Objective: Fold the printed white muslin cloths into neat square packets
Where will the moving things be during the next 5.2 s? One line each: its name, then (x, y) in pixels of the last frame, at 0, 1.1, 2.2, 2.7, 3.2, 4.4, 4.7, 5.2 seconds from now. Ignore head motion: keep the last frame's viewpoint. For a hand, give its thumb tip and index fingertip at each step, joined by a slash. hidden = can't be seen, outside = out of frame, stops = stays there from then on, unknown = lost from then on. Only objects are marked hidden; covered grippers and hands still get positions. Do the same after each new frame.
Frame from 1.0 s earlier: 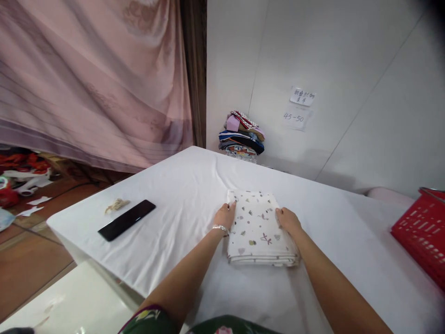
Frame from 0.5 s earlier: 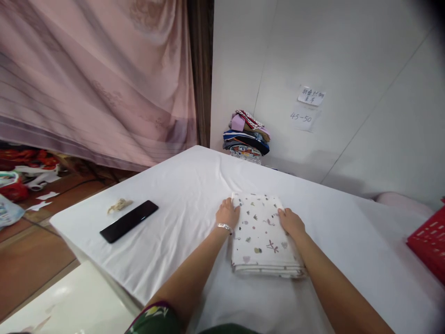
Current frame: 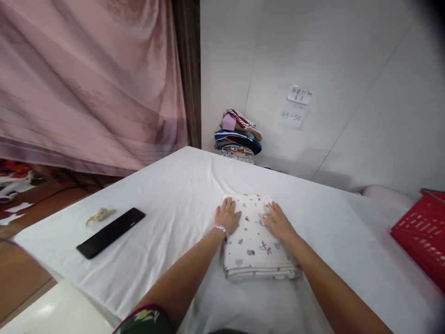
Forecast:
folded printed white muslin cloth: (257, 237) (251, 238) (256, 234) (257, 235) (270, 247) (287, 232) (282, 257) (258, 260)
left hand: (239, 212)/(235, 202) (259, 222)/(253, 208) (247, 237)/(243, 222) (241, 247)/(235, 245) (271, 278)/(270, 287) (234, 220)/(237, 211) (231, 198)/(227, 182) (237, 214)/(236, 209)
right hand: (266, 216)/(268, 205) (255, 206)/(259, 198) (267, 235)/(268, 220) (288, 254)/(291, 237) (302, 275)/(299, 250) (319, 237)/(319, 220) (353, 223)/(342, 207) (288, 226)/(286, 221)

